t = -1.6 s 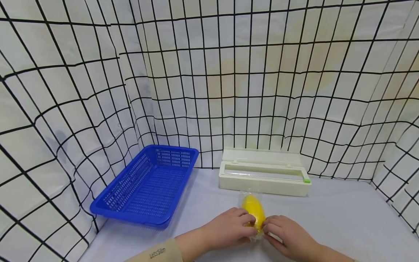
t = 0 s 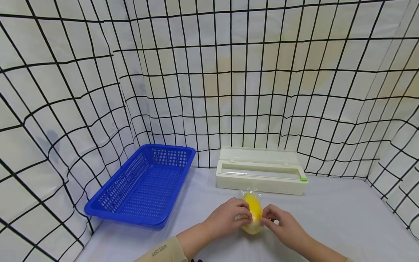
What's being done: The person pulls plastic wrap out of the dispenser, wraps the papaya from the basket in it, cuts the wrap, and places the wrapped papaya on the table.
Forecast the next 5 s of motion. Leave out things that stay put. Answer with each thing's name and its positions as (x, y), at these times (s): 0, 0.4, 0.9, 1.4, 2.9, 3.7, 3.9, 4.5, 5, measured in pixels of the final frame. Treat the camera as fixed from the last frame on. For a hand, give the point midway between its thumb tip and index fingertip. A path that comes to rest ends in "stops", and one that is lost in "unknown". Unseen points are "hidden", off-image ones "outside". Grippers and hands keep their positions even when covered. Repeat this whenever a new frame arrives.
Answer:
left hand: (243, 220) (241, 215) (242, 211) (240, 208) (239, 204) (241, 222) (240, 222) (230, 207) (232, 199)
right hand: (252, 218) (251, 215) (251, 213) (249, 211) (250, 211) (248, 200) (248, 201) (253, 205) (252, 212)

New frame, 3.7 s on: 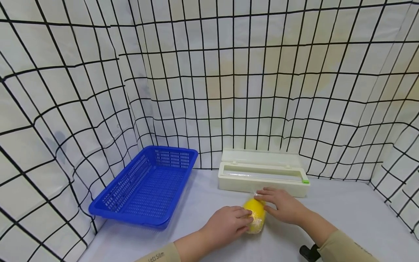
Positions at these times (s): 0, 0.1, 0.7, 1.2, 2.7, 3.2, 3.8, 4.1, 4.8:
left hand: (243, 223) (242, 223) (232, 209) (234, 201) (238, 213) (229, 232) (234, 234) (233, 232) (236, 228)
right hand: (250, 202) (250, 202) (255, 207) (254, 213) (251, 212) (254, 235) (249, 242) (251, 242) (250, 234)

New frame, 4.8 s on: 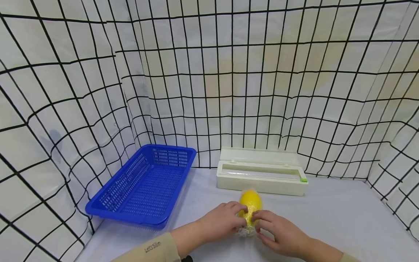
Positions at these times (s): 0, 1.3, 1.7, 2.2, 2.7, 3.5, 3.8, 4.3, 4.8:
left hand: (235, 227) (235, 216) (238, 213) (239, 212) (240, 207) (242, 210) (243, 210) (234, 190) (233, 192)
right hand: (248, 233) (247, 225) (246, 222) (243, 217) (243, 209) (244, 210) (244, 210) (244, 213) (253, 207)

